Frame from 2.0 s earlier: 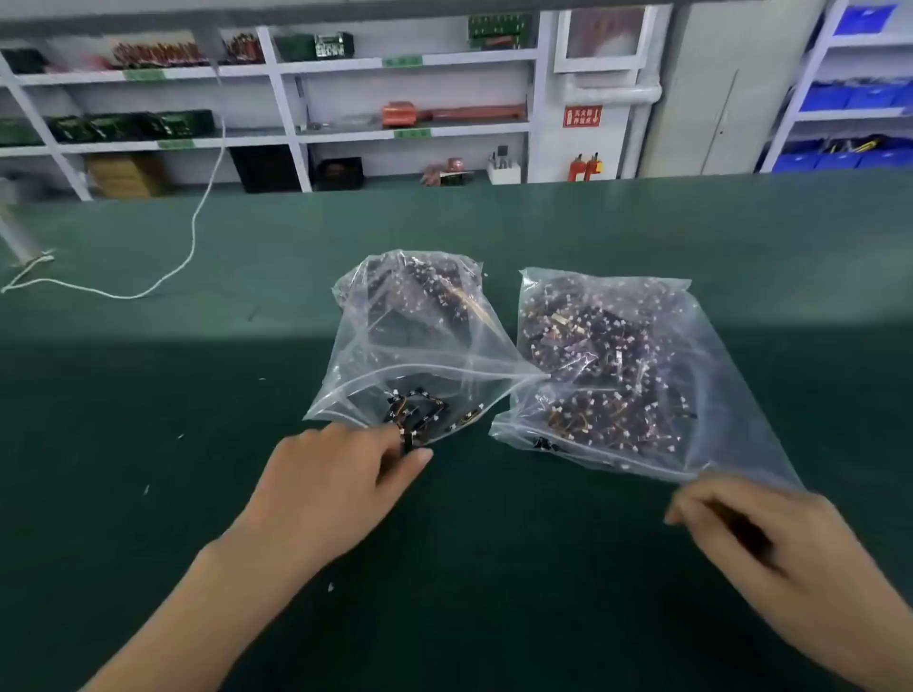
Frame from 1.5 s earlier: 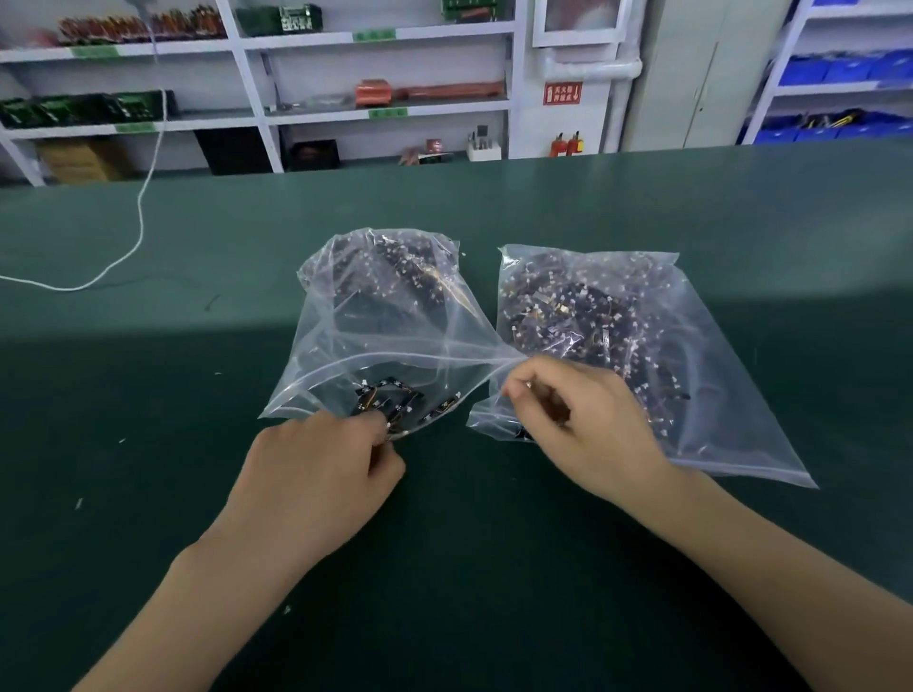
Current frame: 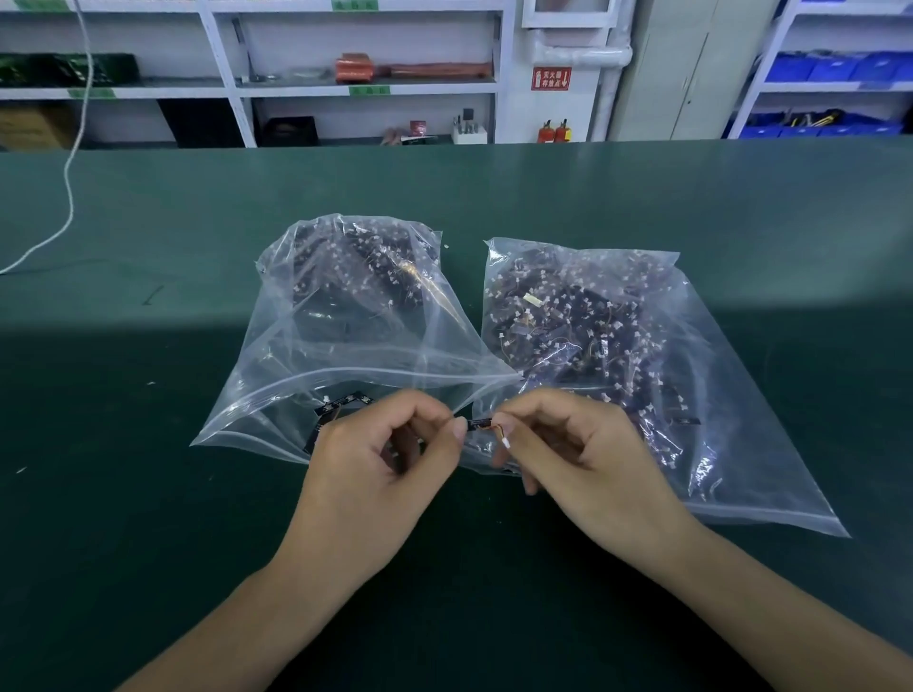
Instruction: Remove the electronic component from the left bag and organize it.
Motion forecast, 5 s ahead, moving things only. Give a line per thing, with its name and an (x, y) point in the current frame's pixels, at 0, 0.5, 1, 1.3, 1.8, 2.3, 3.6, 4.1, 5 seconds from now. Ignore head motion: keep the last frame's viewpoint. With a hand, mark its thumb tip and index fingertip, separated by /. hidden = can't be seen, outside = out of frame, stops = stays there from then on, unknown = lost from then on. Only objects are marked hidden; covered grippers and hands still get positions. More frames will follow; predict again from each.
small black wired component: (484, 427) (483, 431) (480, 417) (472, 445) (505, 454) hidden hidden hidden hidden
left hand: (463, 427)/(457, 445) (459, 435)/(456, 452) (449, 425)/(448, 441) (441, 440)/(435, 454) (469, 450)/(464, 461) (443, 426)/(419, 458) (472, 449)/(458, 435) (463, 440)/(463, 432) (468, 438)/(468, 451)
right hand: (500, 420)/(492, 437) (497, 431)/(490, 441) (492, 453)/(488, 416) (532, 455)/(512, 416) (530, 444)/(513, 426) (514, 466)/(501, 450) (495, 438)/(487, 440) (508, 429)/(508, 435) (497, 438)/(500, 447)

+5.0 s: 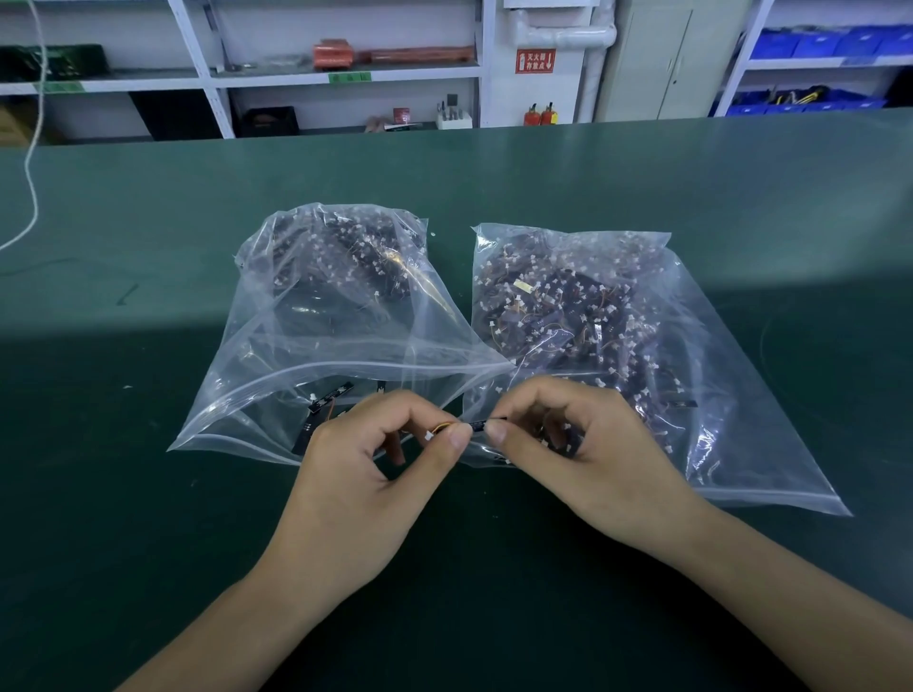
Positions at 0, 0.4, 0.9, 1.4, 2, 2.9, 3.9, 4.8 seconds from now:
small black wired component: (471, 427) (471, 429) (474, 412) (487, 445) hidden hidden hidden hidden
small black wired component: hidden hidden hidden hidden hidden (365, 418) (477, 426) (474, 425)
left hand: (460, 433)/(460, 446) (460, 435)/(460, 449) (449, 423)/(461, 416) (468, 444)/(471, 436) (503, 451)/(483, 444) (381, 422)/(365, 422) (459, 441)/(462, 442) (457, 438)/(460, 435)
right hand: (491, 431)/(494, 441) (491, 433)/(494, 442) (496, 465)/(496, 421) (537, 425)/(516, 412) (526, 446)/(499, 429) (497, 433)/(500, 438) stops

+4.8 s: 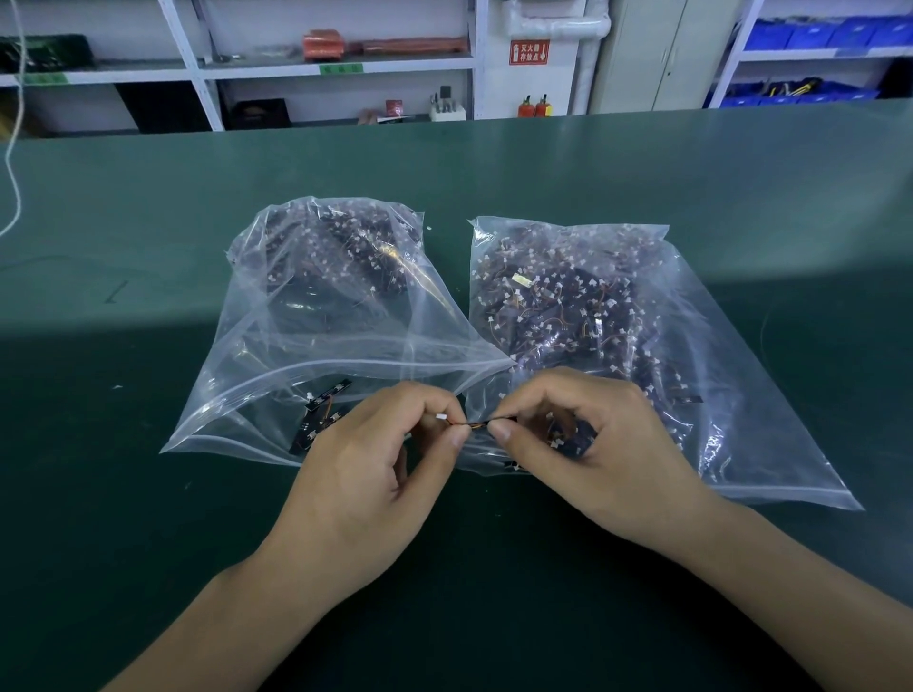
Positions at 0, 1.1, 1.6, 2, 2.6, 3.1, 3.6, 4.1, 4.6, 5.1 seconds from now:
small black wired component: (475, 424) (501, 463) hidden hidden hidden hidden hidden hidden hidden hidden
small black wired component: hidden hidden hidden hidden (408, 422) (482, 418) (481, 427) (481, 429) (475, 423) (500, 439)
left hand: (458, 437)/(461, 434) (465, 458)/(478, 472) (442, 459)/(492, 450) (408, 427)/(378, 434) (404, 417)/(399, 426) (460, 433)/(457, 437) (454, 433)/(452, 453) (453, 435)/(454, 454) (436, 425)/(446, 440) (466, 441)/(477, 433)
right hand: (500, 427)/(501, 433) (517, 446)/(493, 413) (521, 444)/(503, 425) (522, 451)/(499, 436) (500, 435)/(492, 421) (503, 417)/(505, 423) (500, 431)/(504, 435) (497, 432)/(501, 438) (506, 468)/(490, 418) (535, 432)/(511, 411)

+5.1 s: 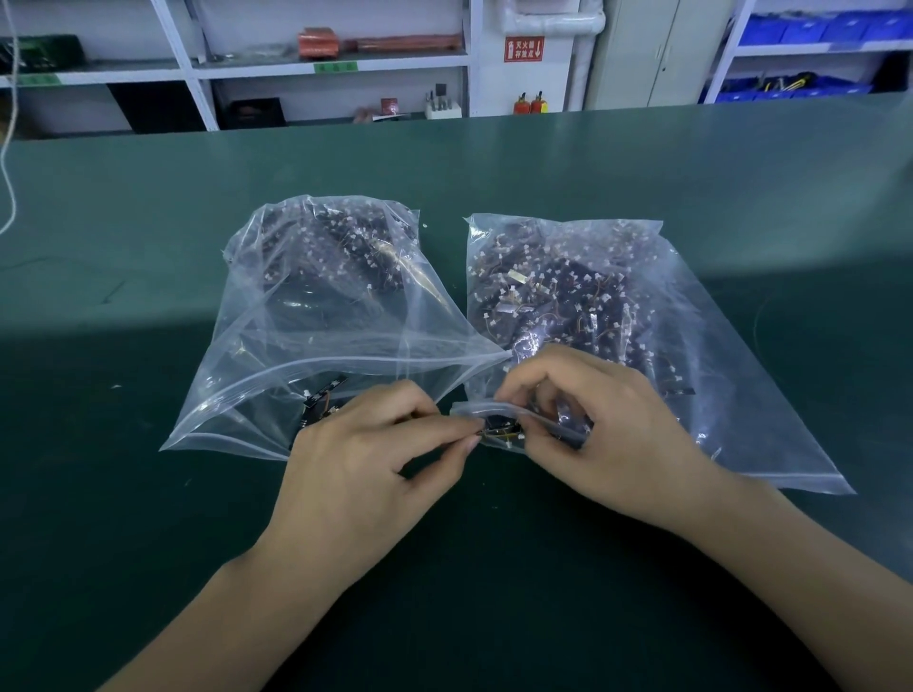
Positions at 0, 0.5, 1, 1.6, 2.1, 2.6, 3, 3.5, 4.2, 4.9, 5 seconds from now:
small black wired component: hidden hidden hidden hidden (473, 417) (460, 417) (473, 426) (475, 430) (472, 418) (502, 439) (505, 441)
left hand: (463, 433)/(473, 425) (492, 449)/(489, 454) (388, 394)/(351, 426) (346, 418)/(366, 391) (445, 419)/(448, 419) (465, 423)/(457, 407) (449, 419)/(444, 440) (449, 422)/(442, 443) (439, 418)/(440, 430) (485, 429)/(475, 445) (488, 434)/(474, 446)
right hand: (530, 424)/(507, 403) (524, 440)/(494, 426) (521, 452)/(494, 450) (496, 458)/(488, 442) (493, 412)/(488, 424) (490, 422)/(493, 435) (493, 415)/(495, 428) (494, 428)/(499, 437) (511, 463)/(501, 426) (523, 443)/(520, 423) (521, 446)/(518, 426)

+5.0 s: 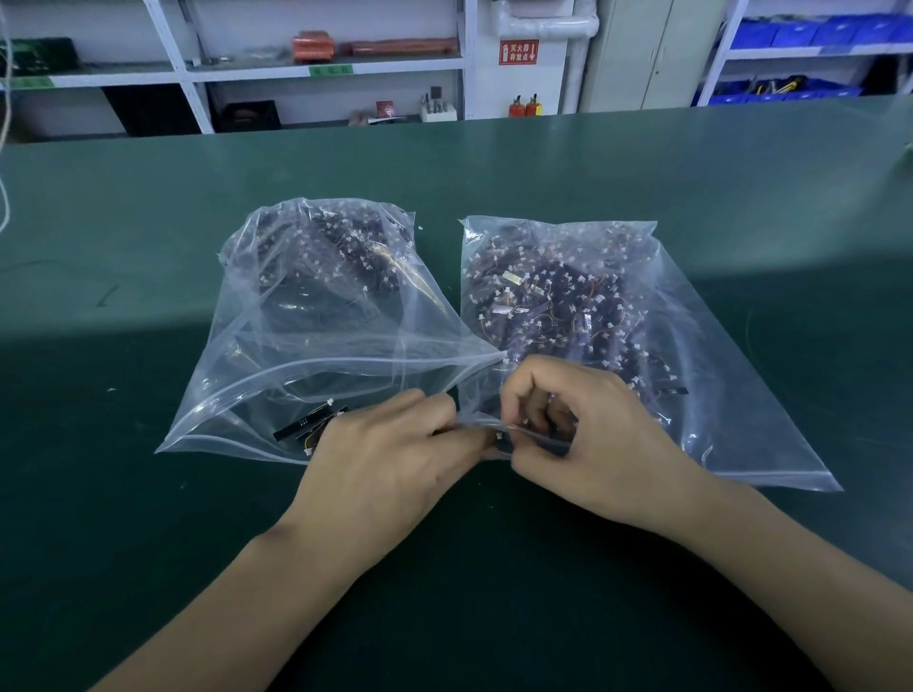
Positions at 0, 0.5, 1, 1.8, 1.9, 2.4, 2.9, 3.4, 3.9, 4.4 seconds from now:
small black wired component: hidden (382, 412) (382, 408) (472, 421) (469, 423) (469, 427) (469, 430) (485, 440) (502, 438) hidden
left hand: (484, 434)/(470, 447) (372, 393)/(346, 424) (388, 415)/(377, 415) (454, 424)/(446, 445) (449, 423)/(439, 444) (446, 425)/(439, 449) (446, 427)/(442, 450) (447, 434)/(453, 437) (457, 444)/(483, 446) (497, 447)/(503, 442)
right hand: (516, 446)/(513, 427) (522, 457)/(509, 444) (498, 458)/(505, 442) (489, 413)/(494, 427) (486, 417)/(491, 428) (485, 423)/(489, 432) (484, 423)/(488, 433) (520, 441)/(490, 404) (518, 432)/(494, 396) (520, 427)/(497, 401)

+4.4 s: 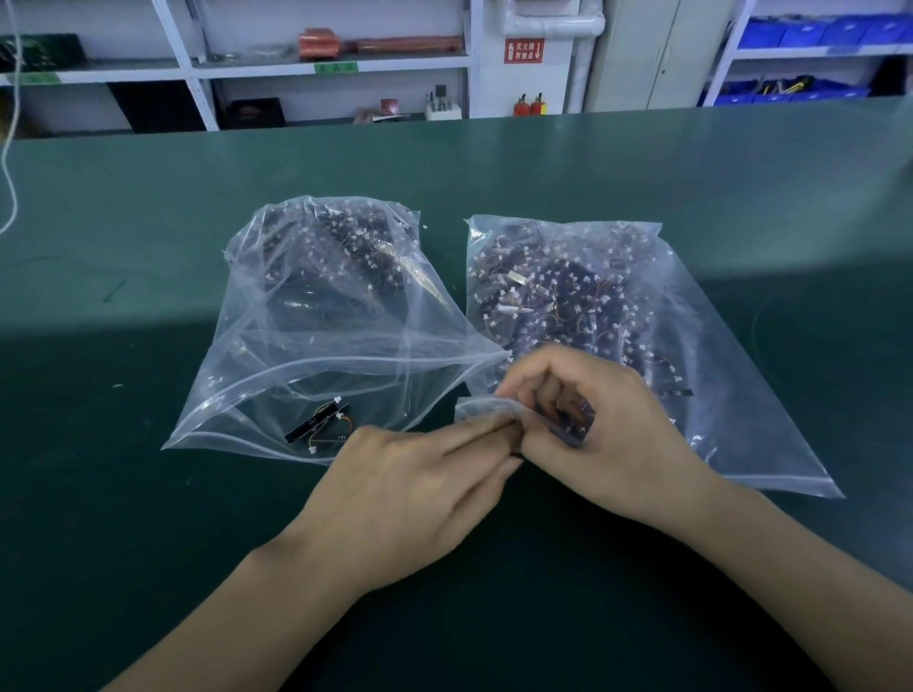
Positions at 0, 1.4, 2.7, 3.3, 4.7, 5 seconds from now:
small black wired component: (312, 421) (435, 401) (478, 419) (479, 422) (509, 450) hidden
left hand: (502, 447)/(508, 442) (425, 402)/(433, 392) (453, 420)/(450, 430) (456, 421)/(450, 435) (482, 434)/(479, 454) (508, 460)/(506, 465)
right hand: (525, 427)/(502, 401) (483, 436)/(480, 409) (496, 415)/(499, 428) (496, 413)/(499, 427) (520, 445)/(507, 408) (518, 452)/(501, 418)

